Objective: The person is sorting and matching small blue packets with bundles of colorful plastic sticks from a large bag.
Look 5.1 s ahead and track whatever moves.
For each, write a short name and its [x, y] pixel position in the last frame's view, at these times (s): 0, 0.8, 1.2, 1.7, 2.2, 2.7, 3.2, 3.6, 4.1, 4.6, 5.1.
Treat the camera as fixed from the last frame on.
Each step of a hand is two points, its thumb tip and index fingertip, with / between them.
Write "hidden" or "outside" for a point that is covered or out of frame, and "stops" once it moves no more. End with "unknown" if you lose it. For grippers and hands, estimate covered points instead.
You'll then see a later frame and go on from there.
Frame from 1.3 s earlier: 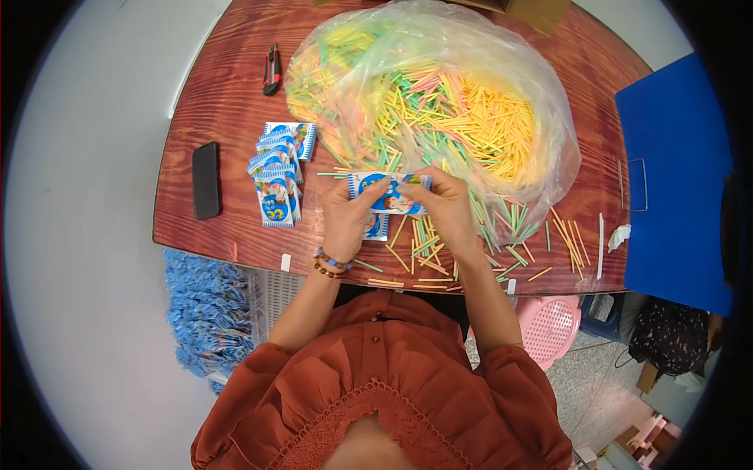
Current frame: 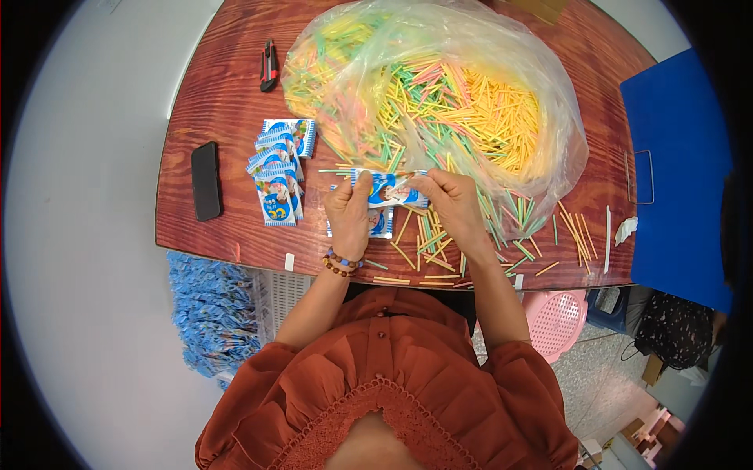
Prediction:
small blue and white packet: [391, 189] [371, 175] [373, 176] [392, 164] [395, 158] [415, 119] [405, 93] [302, 189] [277, 208] stops
small blue and white packet: [369, 222] [369, 222] [369, 222] [369, 222] [369, 222] [369, 222] [369, 222] [369, 222] [344, 218] [348, 213] [386, 194]
bundle of multicolored plastic sticks: hidden hidden [486, 97] [476, 114] [459, 137] [452, 102] hidden hidden hidden hidden hidden
left hand: [364, 172]/[375, 192] [337, 165]/[362, 175] [341, 166]/[366, 172] [357, 154]/[380, 159] [362, 149]/[386, 155] [385, 116]/[405, 117] [377, 104]/[397, 90] [298, 192]/[294, 180] [276, 213]/[251, 205] [346, 199]/[330, 178] [373, 179]/[376, 177]
right hand: [423, 179]/[418, 190] [457, 116]/[456, 106] [480, 94]/[471, 87] [486, 108]/[478, 100] [463, 127]/[443, 110] [448, 105]/[449, 76] [436, 93]/[430, 75] [309, 168]/[305, 168] [366, 195]/[366, 173] [376, 196]/[376, 189] [401, 180]/[400, 178]

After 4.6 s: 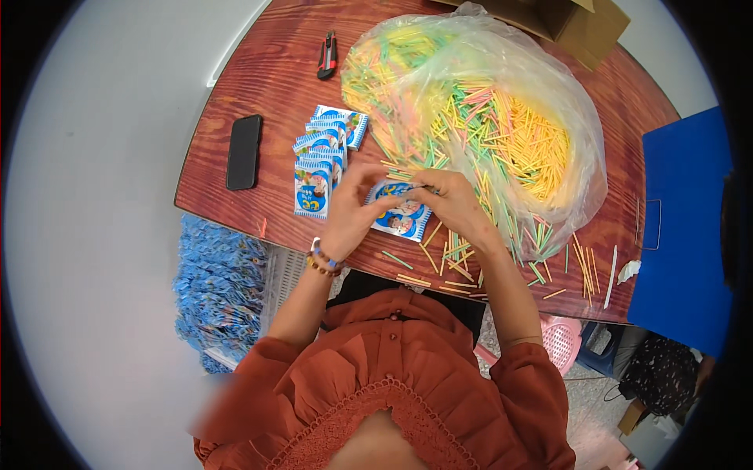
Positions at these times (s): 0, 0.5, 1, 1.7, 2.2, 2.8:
small blue and white packet: [398, 203] [436, 193] [450, 189] [432, 182] [437, 183] [451, 168]
left hand: [389, 194]/[378, 171] [417, 181]/[419, 180] [422, 174]/[426, 178] [408, 173]/[414, 175] [413, 174]/[418, 177] [421, 156]/[432, 159]
right hand: [416, 197]/[416, 191] [441, 186]/[440, 185] [472, 178]/[465, 187] [520, 151]/[522, 148] [537, 137]/[537, 136] [538, 142]/[536, 127]

